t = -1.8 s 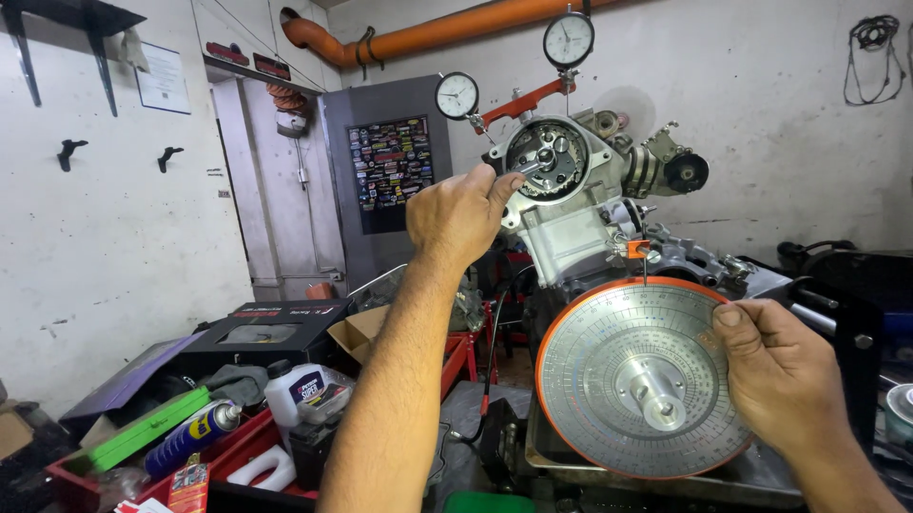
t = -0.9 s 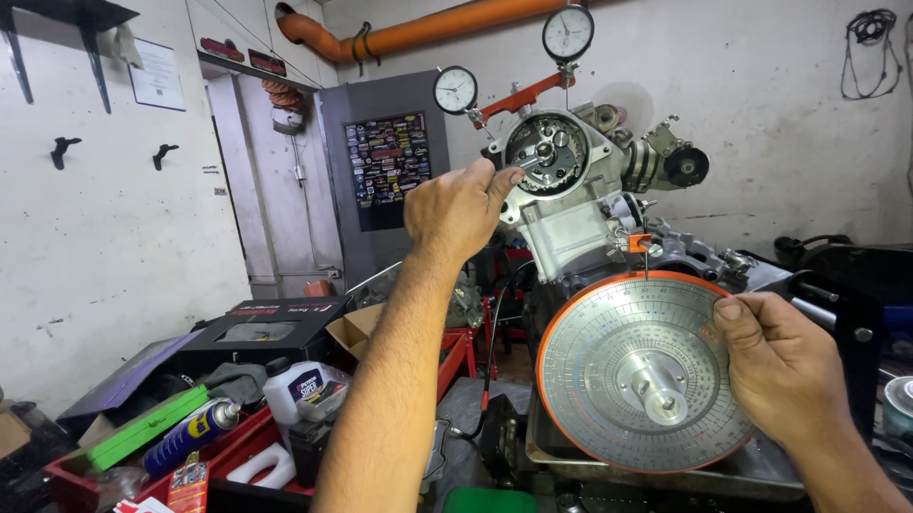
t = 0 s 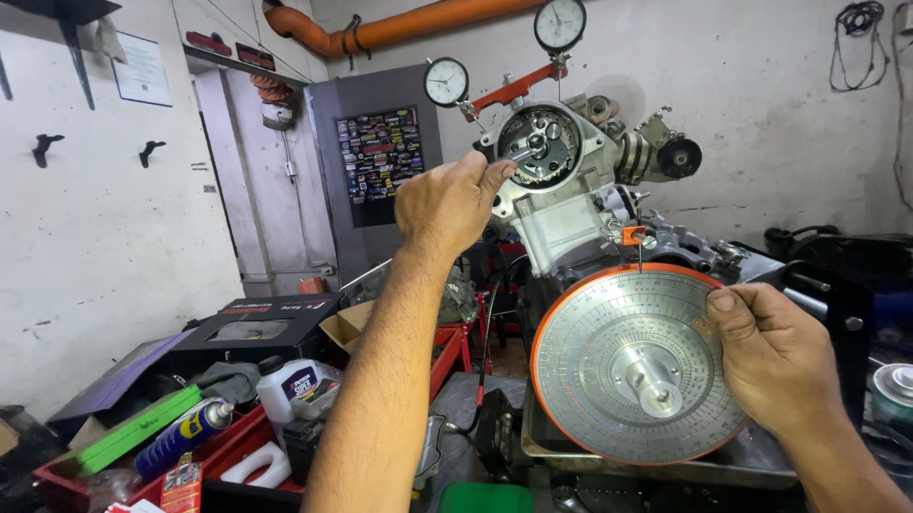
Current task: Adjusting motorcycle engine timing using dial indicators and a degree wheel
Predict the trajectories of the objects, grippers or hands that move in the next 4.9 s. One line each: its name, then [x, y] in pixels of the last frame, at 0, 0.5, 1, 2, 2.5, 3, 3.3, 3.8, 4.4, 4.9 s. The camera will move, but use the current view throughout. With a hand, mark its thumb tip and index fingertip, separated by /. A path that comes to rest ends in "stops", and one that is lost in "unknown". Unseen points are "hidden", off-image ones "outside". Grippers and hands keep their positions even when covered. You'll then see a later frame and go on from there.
T-handle socket wrench: [516, 155] [516, 158] [518, 156] hidden hidden [569, 182] [551, 131] [536, 122] [560, 157] [561, 156]
small chrome ratchet: hidden hidden outside outside outside [744, 321] [705, 140] [538, 69] [579, 108] [576, 103]
orange-rimmed degree wheel: [642, 366] [639, 363] [641, 359] [652, 346] stops
right hand: [718, 297]/[708, 309] [718, 297]/[706, 309] [716, 295]/[703, 311] outside outside unknown

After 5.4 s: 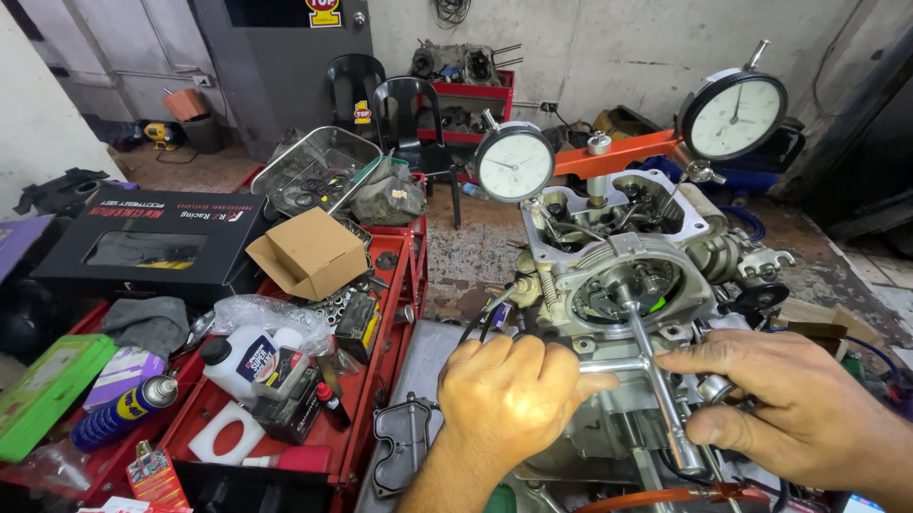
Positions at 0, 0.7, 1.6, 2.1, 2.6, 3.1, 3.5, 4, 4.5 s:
small chrome ratchet: [719, 386] [718, 385] [708, 398] [710, 398] [709, 398] [710, 398] [710, 401] [715, 405] [718, 406]
right hand: [694, 431]/[658, 360] [694, 430]/[657, 356] [701, 499]/[661, 358] [701, 501]/[662, 357] [699, 500]/[660, 358] [700, 504]/[661, 358] [697, 498]/[660, 359] [683, 481]/[660, 357] [682, 482]/[661, 359]

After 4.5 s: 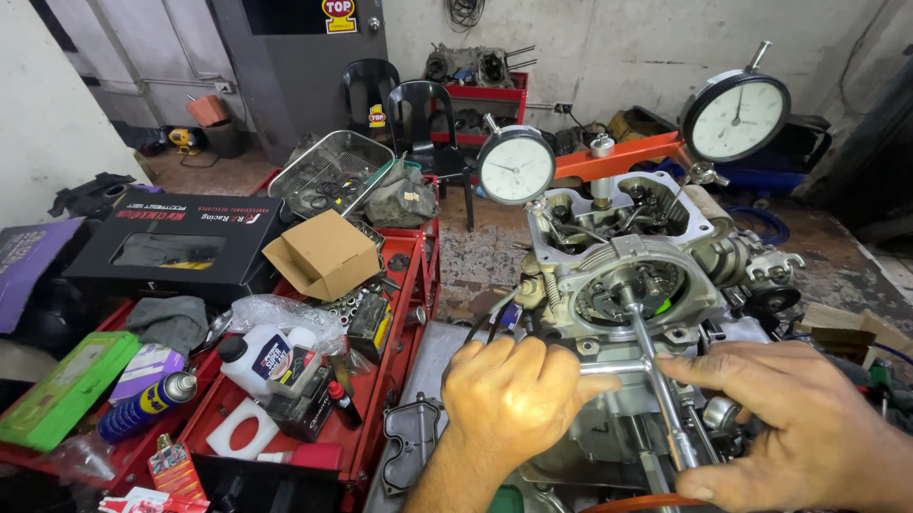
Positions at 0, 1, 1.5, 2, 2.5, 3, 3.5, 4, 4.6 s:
T-handle socket wrench: [652, 365] [655, 373] [631, 309] [629, 304] [658, 372] [654, 359] [657, 366] stops
small chrome ratchet: [722, 412] outside outside [900, 475] [711, 331] [653, 262] [660, 283] [666, 303] [673, 300]
left hand: [621, 383]/[545, 390] [622, 385]/[540, 382] [621, 343]/[532, 337] [614, 321]/[545, 328] [637, 397]/[556, 392] [629, 380]/[554, 379] [630, 384]/[555, 382] stops
right hand: [683, 487]/[665, 364] outside outside [889, 460]/[892, 446] [698, 349]/[717, 327] [677, 297]/[700, 305] [679, 316]/[659, 300] [674, 312]/[694, 298] [684, 312]/[685, 289]

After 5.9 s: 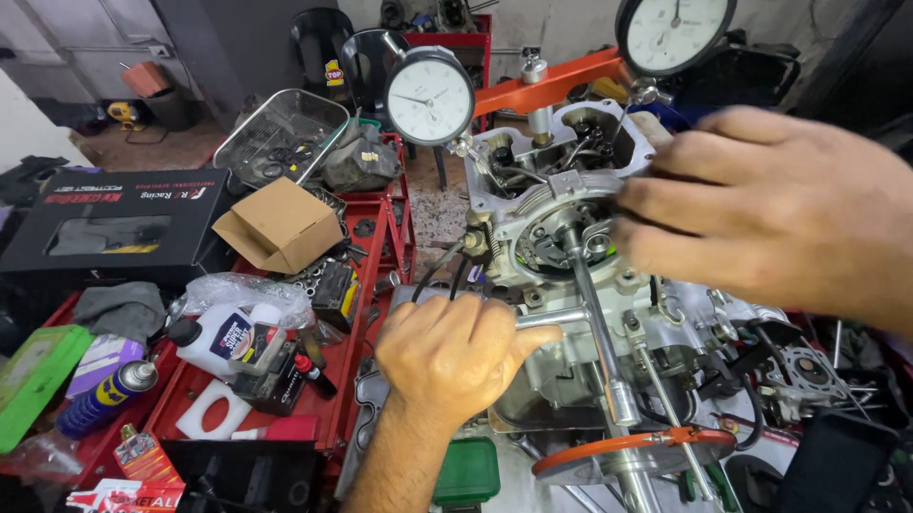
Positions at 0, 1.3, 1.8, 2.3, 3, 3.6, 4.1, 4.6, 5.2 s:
T-handle socket wrench: [592, 313] [592, 313] [597, 312] [604, 319] [599, 314] [606, 317] [611, 329] [601, 328] [571, 319]
small chrome ratchet: [616, 232] [618, 231] [604, 234] [625, 243] [603, 235] [600, 230] [599, 225] [599, 230] hidden
left hand: [565, 338]/[482, 344] [561, 334]/[483, 342] [559, 339]/[479, 347] [556, 340]/[479, 344] [559, 339]/[479, 346] [557, 335]/[481, 343] [549, 337]/[478, 342] [555, 340]/[479, 346] [561, 357]/[483, 358]
right hand: [642, 219]/[628, 231] [659, 211]/[646, 228] [603, 241]/[654, 223] [604, 239]/[640, 240] [598, 242]/[651, 235] [592, 224]/[634, 213] [590, 242]/[639, 207] [629, 198]/[633, 229] [596, 237]/[622, 233]

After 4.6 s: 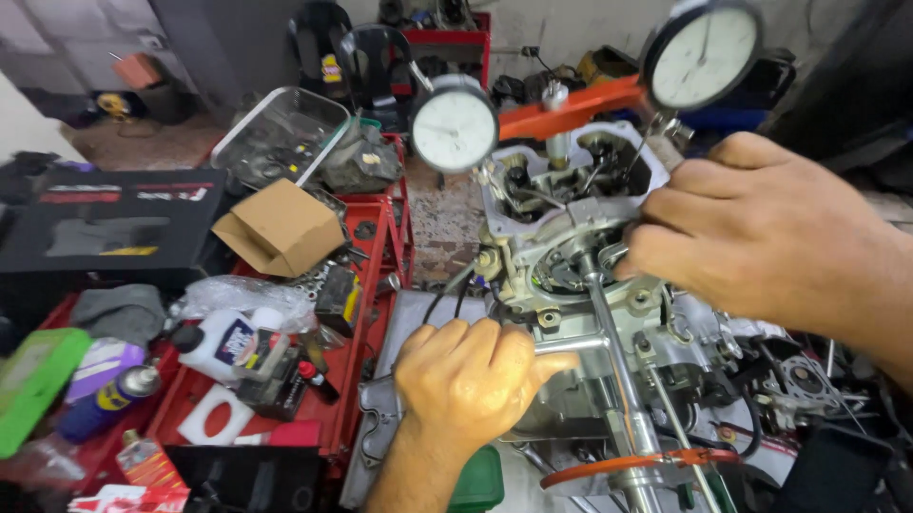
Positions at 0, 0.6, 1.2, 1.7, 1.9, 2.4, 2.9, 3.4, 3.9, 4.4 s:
T-handle socket wrench: [608, 339] [578, 331] [601, 373] [613, 451] [424, 503] outside [626, 512] [635, 493] [635, 493] hidden
small chrome ratchet: [619, 256] hidden hidden outside outside outside [687, 512] [685, 508] [683, 503] hidden
large combination wrench: hidden hidden outside outside outside outside outside outside outside [565, 424]
left hand: [579, 368]/[501, 370] [588, 389]/[508, 385] [568, 370]/[490, 372] [584, 437]/[483, 421] [428, 507]/[402, 473] outside outside/[623, 512] outside/[565, 507] outside [522, 425]/[532, 404]
right hand: [649, 227]/[653, 258] [620, 268]/[647, 266] [613, 254]/[648, 271] [897, 415]/outside outside outside outside outside/[728, 504] outside outside

